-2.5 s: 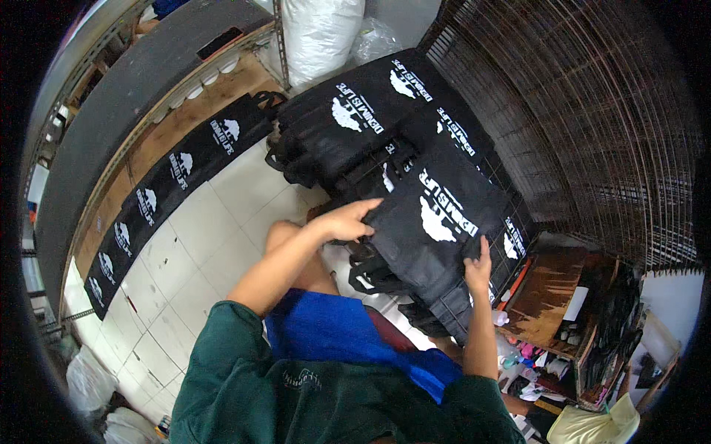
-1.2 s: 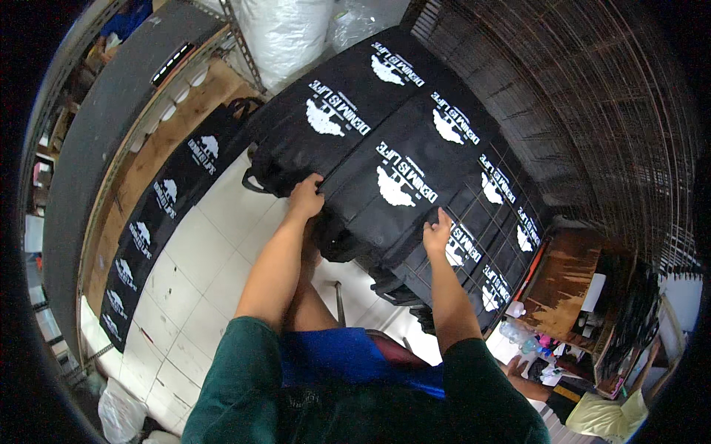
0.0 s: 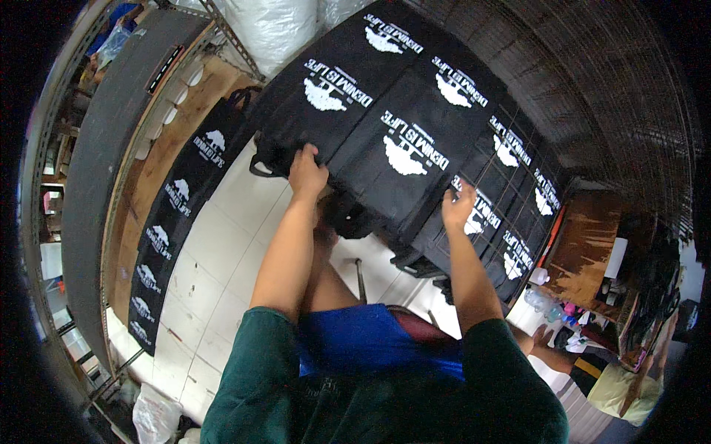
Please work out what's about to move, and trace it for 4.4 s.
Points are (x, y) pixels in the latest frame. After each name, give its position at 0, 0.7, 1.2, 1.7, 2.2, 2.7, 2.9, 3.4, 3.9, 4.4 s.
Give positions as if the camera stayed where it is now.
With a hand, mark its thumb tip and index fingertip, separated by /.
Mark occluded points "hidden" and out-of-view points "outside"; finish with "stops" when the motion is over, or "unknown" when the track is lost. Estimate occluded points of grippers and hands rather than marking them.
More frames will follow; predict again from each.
black tote bag with white print: hidden hidden hidden hidden hidden hidden (675, 336) (665, 287) (621, 354) (595, 298)
left hand: (320, 167)/(314, 154) (428, 345)/(424, 333) (447, 362)/(431, 342) (447, 334)/(438, 324) (437, 326)/(427, 313) (419, 315)/(410, 307) (412, 310)/(403, 304) (426, 318)/(416, 309) (573, 367)/(577, 415) (530, 327)/(532, 332)
right hand: (450, 194)/(462, 181) (457, 306)/(456, 299) (491, 288)/(493, 280) (507, 286)/(516, 276) (605, 329)/(610, 319) (642, 352)/(640, 336) (652, 348)/(649, 329) (667, 310)/(667, 307) unknown

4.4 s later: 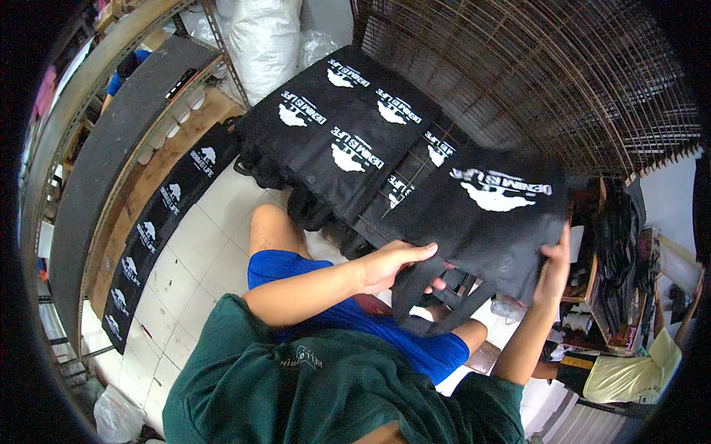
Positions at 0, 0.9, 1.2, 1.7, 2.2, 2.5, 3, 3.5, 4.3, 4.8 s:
black tote bag with white print: (489, 211) (457, 161) (449, 154) (446, 158) stops
black tote bag with white print: hidden hidden hidden hidden hidden hidden hidden hidden (656, 302) (625, 273)
left hand: (431, 244)/(445, 263) (431, 192)/(428, 197) (425, 178)/(423, 172) (420, 192)/(405, 168) (416, 192)/(399, 171) (414, 196)/(397, 172) (396, 212)/(385, 175) (379, 309)/(384, 290) (363, 295)/(359, 285) (366, 291)/(361, 283)
right hand: (541, 251)/(550, 216) (474, 205)/(487, 188) (461, 194)/(475, 183) (462, 197)/(472, 184) (460, 195)/(474, 186) (460, 194)/(474, 185) (466, 192)/(482, 188) (448, 265)/(462, 256) (629, 313)/(622, 306) (643, 302)/(643, 292)

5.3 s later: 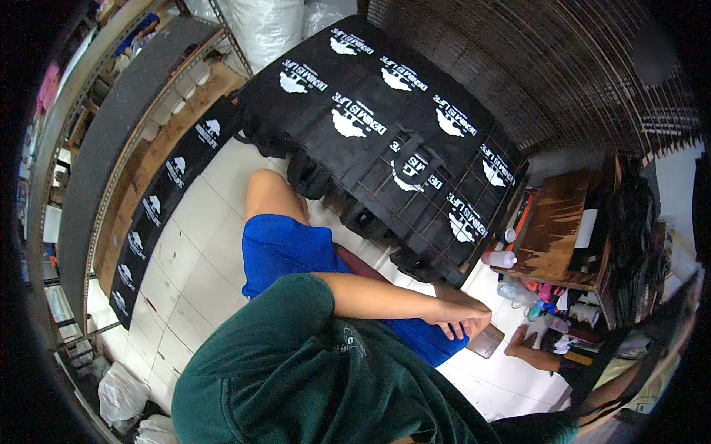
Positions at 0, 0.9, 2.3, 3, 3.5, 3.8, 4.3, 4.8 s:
black tote bag with white print: (644, 350) (435, 161) (407, 177) stops
left hand: (484, 312)/(472, 329) (374, 175)/(377, 170) (352, 179)/(355, 164) (351, 173)/(352, 156) (371, 268)/(385, 243) (365, 278)/(369, 262) (358, 270)/(351, 261) (348, 263)/(345, 255)
right hand: (651, 316)/(660, 295) (459, 216)/(476, 201) (430, 224)/(442, 214) (435, 223)/(447, 211) (431, 254)/(441, 243) (442, 248)/(455, 236) (614, 300)/(620, 300) (643, 323)/(635, 315)

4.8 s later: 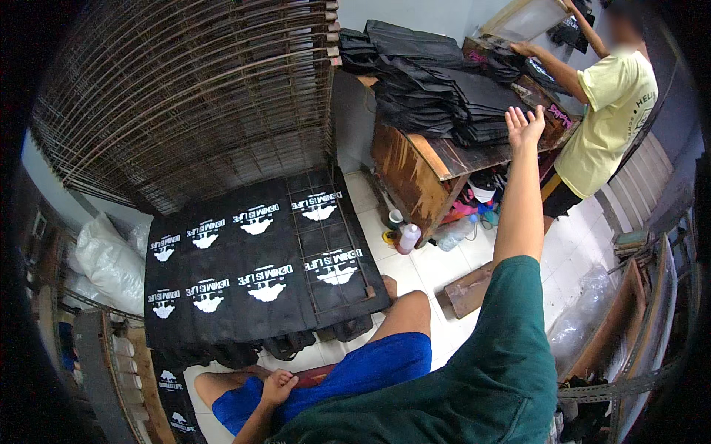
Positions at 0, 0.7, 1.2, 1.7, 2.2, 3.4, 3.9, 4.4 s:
black tote bag with white print: (533, 71) (459, 77) (437, 247) (243, 235) (317, 205) (309, 208) stops
left hand: (297, 379)/(291, 377) (317, 363)/(313, 360) (309, 314)/(381, 314) (209, 294)/(252, 266) (328, 254)/(316, 246) (331, 265)/(312, 264) (336, 276)/(317, 272) (339, 284)/(319, 280)
right hand: (540, 105)/(529, 112) (503, 54)/(502, 52) (477, 186)/(463, 133) (325, 191)/(315, 163) (361, 226)/(364, 207) (358, 217)/(360, 204) stops

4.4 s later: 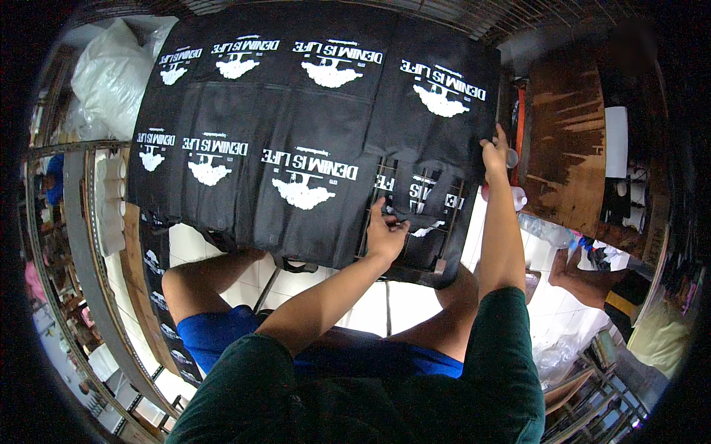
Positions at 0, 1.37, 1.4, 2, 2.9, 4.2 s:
black tote bag with white print: (438, 103) (443, 142) stops
black tote bag with white print: hidden hidden hidden (684, 177) outside (415, 217)
left hand: (407, 227)/(382, 201) (327, 325)/(323, 310) (326, 325)/(322, 309) (335, 329)/(330, 312) outside/(433, 441) (356, 229)/(348, 205)

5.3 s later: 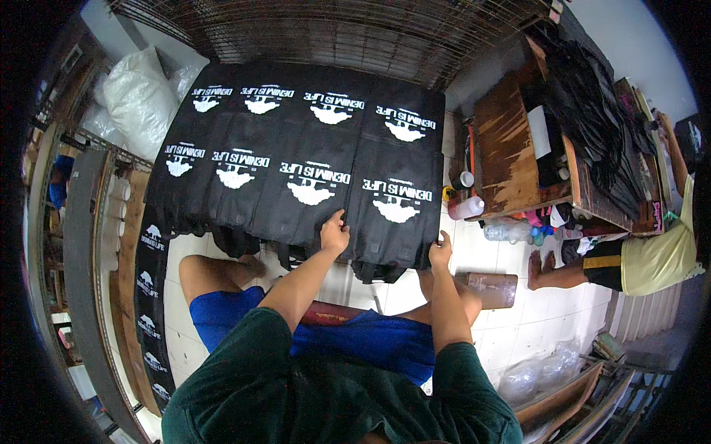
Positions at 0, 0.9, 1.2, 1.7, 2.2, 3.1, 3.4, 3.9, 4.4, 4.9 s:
metal wire drying rack shelf: (306, 28) outside (316, 99) (306, 145) stops
black tote bag with white print: hidden hidden hidden hidden (661, 153) (682, 188) (552, 164) (133, 138) (184, 106) (203, 108)
left hand: (347, 228)/(342, 211) outside (267, 111)/(276, 108) (291, 214)/(297, 220) (288, 251)/(286, 249) (318, 267)/(318, 263) (352, 326)/(351, 312) (306, 277)/(314, 252) (310, 260)/(318, 242) (312, 249)/(316, 231)
right hand: (435, 244)/(442, 231) (480, 279)/(492, 273) (484, 280)/(494, 275) (488, 275)/(499, 270) (663, 217)/(643, 198) unknown

